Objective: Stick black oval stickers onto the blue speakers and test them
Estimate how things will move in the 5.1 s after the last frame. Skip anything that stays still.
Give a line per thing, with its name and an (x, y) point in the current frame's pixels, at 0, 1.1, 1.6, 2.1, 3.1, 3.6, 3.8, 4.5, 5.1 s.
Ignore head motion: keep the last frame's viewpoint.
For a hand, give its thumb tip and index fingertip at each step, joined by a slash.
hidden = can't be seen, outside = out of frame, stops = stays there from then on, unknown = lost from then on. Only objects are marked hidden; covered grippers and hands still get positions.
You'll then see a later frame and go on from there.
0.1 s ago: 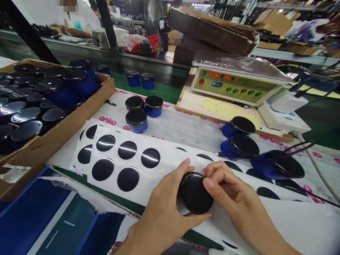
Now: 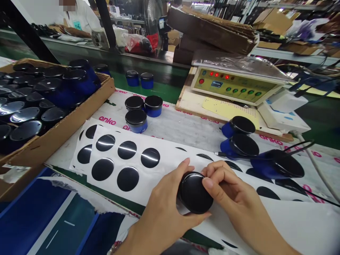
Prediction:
blue speaker with black top: (193, 193) hidden (160, 68) (143, 77) stops
blue speaker with black top: (276, 166) (276, 166) (276, 166) (276, 166) (212, 187) (117, 146) (115, 145) (185, 179) (190, 182)
black oval sticker: (197, 193) hidden (162, 64) (143, 73) stops
black oval sticker: (150, 157) (150, 157) (150, 157) (150, 157) (150, 157) (151, 159) (149, 158) (217, 171) (194, 181)
black charging cable: (299, 147) (299, 147) (299, 147) outside (305, 176) stops
right hand: (205, 176)/(211, 192) (246, 198)/(259, 207) (324, 172)/(288, 145) outside (216, 200)/(197, 159) (154, 170)/(143, 159) (154, 170)/(142, 158) (231, 156)/(233, 170) (202, 163)/(206, 179)

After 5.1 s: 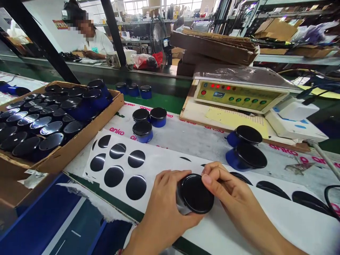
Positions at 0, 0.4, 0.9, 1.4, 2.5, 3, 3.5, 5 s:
blue speaker with black top: (194, 194) (193, 194) (192, 192) (195, 193) (150, 90) stops
blue speaker with black top: (158, 117) (158, 117) (158, 117) (158, 117) (164, 114) (119, 182) (122, 178) (142, 176)
black oval sticker: (197, 193) (197, 192) (195, 191) (197, 192) (152, 86) stops
black oval sticker: (136, 187) (136, 187) (136, 187) (136, 187) (136, 187) (136, 187) (135, 200) (243, 190)
left hand: (200, 208)/(189, 174) (200, 206)/(190, 173) (199, 206)/(191, 173) (195, 203)/(191, 167) (171, 116)/(169, 109) (114, 157)/(119, 150) (100, 158)/(120, 161) (154, 182)/(139, 160)
right hand: (204, 174)/(209, 191) (202, 178)/(209, 191) (203, 181)/(209, 194) (205, 171)/(215, 174) (190, 200)/(190, 195) (170, 217)/(163, 201) (140, 217)/(139, 189) (262, 176)/(256, 188)

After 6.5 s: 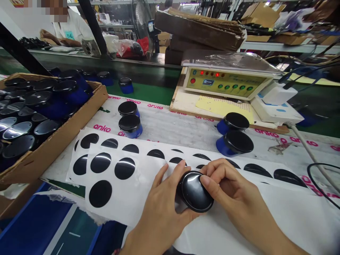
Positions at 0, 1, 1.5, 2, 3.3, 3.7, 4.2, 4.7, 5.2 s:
blue speaker with black top: (194, 192) hidden hidden (148, 67) stops
blue speaker with black top: (235, 144) (235, 144) (235, 144) (235, 144) (235, 144) (225, 139) (203, 148) (208, 151) (205, 145)
black oval sticker: (197, 191) hidden hidden hidden (148, 61) stops
right hand: (203, 177)/(212, 190) outside (328, 93)/(333, 86) outside unknown

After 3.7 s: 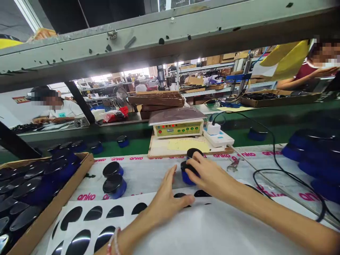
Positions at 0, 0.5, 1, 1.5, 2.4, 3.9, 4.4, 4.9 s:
blue speaker with black top: (190, 172) (178, 186) (178, 189) (174, 184) (173, 194) (167, 185) (169, 186) (170, 186)
left hand: (191, 194)/(177, 166) (184, 198)/(171, 167) (182, 199)/(176, 171) (178, 189)/(173, 171) (173, 180)/(179, 180) (171, 183)/(166, 171) (175, 187)/(169, 173) (176, 191)/(170, 173)
right hand: (187, 171)/(184, 169) (177, 179)/(175, 167) (184, 189)/(176, 169) (184, 194)/(177, 167) (183, 193)/(173, 175) (195, 145)/(192, 142) (171, 143)/(170, 141) (171, 142)/(170, 140)

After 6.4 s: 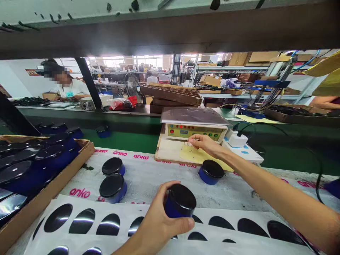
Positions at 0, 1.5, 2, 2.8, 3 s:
blue speaker with black top: (180, 203) (151, 198) outside hidden hidden
blue speaker with black top: (113, 188) (113, 188) (113, 188) (147, 201) (150, 187)
white sheet of black stickers: (186, 248) (186, 248) (186, 248) outside outside
left hand: (193, 221)/(178, 185) (171, 209)/(158, 161) outside (146, 200)/(144, 181) (151, 187)/(145, 168)

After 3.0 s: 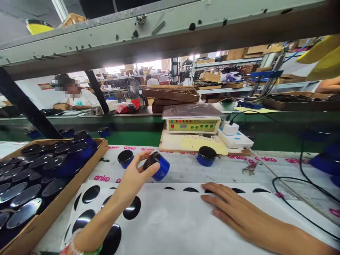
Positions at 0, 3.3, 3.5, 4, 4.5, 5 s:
blue speaker with black top: (157, 166) (163, 162) stops
blue speaker with black top: (206, 156) (186, 177) (183, 202) (189, 206) (184, 203) (180, 168)
white sheet of black stickers: (189, 225) (210, 230) stops
left hand: (157, 162)/(152, 153) (181, 222)/(157, 179) (191, 221)/(165, 180) (198, 227)/(175, 187) (192, 220)/(169, 185) (167, 211)/(144, 177)
right hand: (213, 212)/(200, 198) (194, 185)/(183, 160) (199, 227)/(183, 185) (206, 233)/(191, 191) (202, 214)/(186, 186) (188, 175)/(177, 161)

